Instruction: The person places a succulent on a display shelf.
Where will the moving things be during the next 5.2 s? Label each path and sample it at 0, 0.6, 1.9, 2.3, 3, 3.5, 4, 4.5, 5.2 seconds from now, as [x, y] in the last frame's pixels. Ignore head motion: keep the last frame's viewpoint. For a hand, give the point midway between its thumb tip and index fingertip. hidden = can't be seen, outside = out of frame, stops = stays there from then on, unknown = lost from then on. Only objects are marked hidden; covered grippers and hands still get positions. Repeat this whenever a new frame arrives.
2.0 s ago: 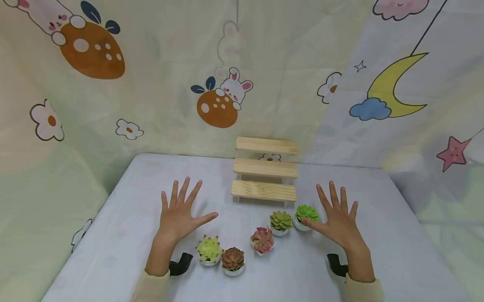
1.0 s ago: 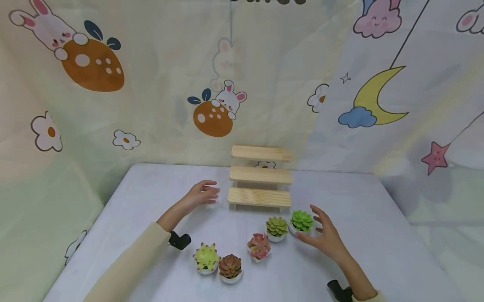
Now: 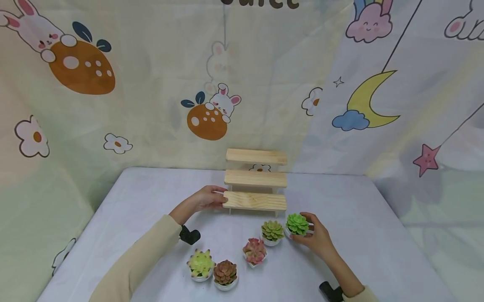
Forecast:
bright green succulent in white pot: [296, 226] [297, 226] [297, 194] [293, 185] [275, 169] [263, 158] [256, 150] stops
right hand: [298, 226] [300, 226] [300, 194] [295, 184] [277, 167] [266, 155] [258, 146] stops

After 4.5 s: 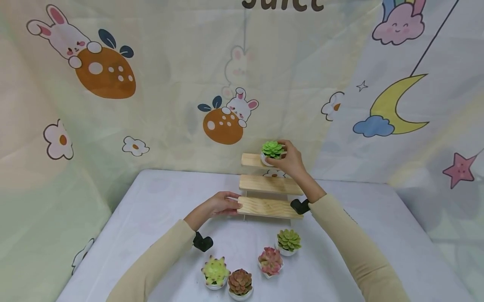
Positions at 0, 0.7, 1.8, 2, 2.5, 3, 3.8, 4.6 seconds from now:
right hand: [274, 150] [275, 151] [294, 167] [295, 175] [300, 199] [300, 224] [295, 244] [290, 244]

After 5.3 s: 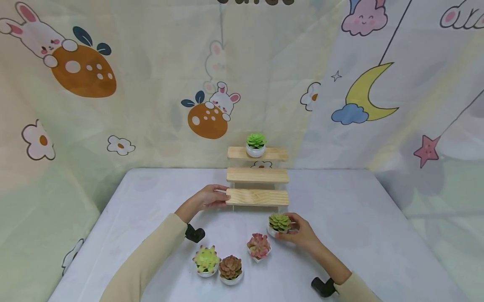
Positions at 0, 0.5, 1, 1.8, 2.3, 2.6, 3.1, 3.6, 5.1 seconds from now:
olive green succulent in white pot: [279, 225] [289, 209] [293, 194] [286, 172] [288, 159] [284, 153] [281, 148] [278, 146] [277, 146]
right hand: [281, 227] [293, 212] [296, 195] [289, 172] [291, 160] [287, 154] [285, 148] stops

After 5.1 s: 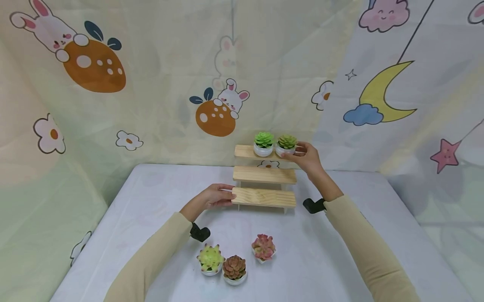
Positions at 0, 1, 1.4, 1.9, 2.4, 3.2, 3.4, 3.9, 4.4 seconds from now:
right hand: [293, 147] [300, 160] [298, 172] [290, 192] [290, 211] [266, 244] [263, 247] [263, 250] [262, 251]

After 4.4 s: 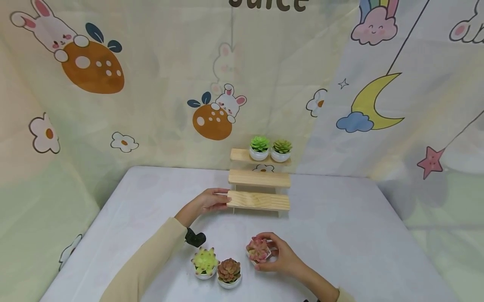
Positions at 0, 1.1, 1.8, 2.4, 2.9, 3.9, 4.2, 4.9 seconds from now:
pink succulent in white pot: [258, 250] [264, 214] [261, 189] [260, 175] [256, 171] stops
right hand: [257, 253] [263, 217] [261, 190] [259, 175] [257, 171] [255, 171] [257, 172] [265, 190]

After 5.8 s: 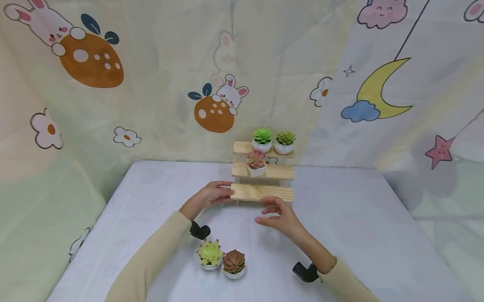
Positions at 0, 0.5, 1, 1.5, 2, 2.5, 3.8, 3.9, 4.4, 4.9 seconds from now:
brown succulent in white pot: [234, 263] [234, 263] [234, 263] [234, 263] [236, 259] [252, 239] [279, 177] [280, 174] [281, 166] [280, 166]
right hand: [261, 211] [249, 231] [235, 257] [233, 265] [235, 262] [251, 240] [280, 176] [281, 173] [281, 165] [282, 164]

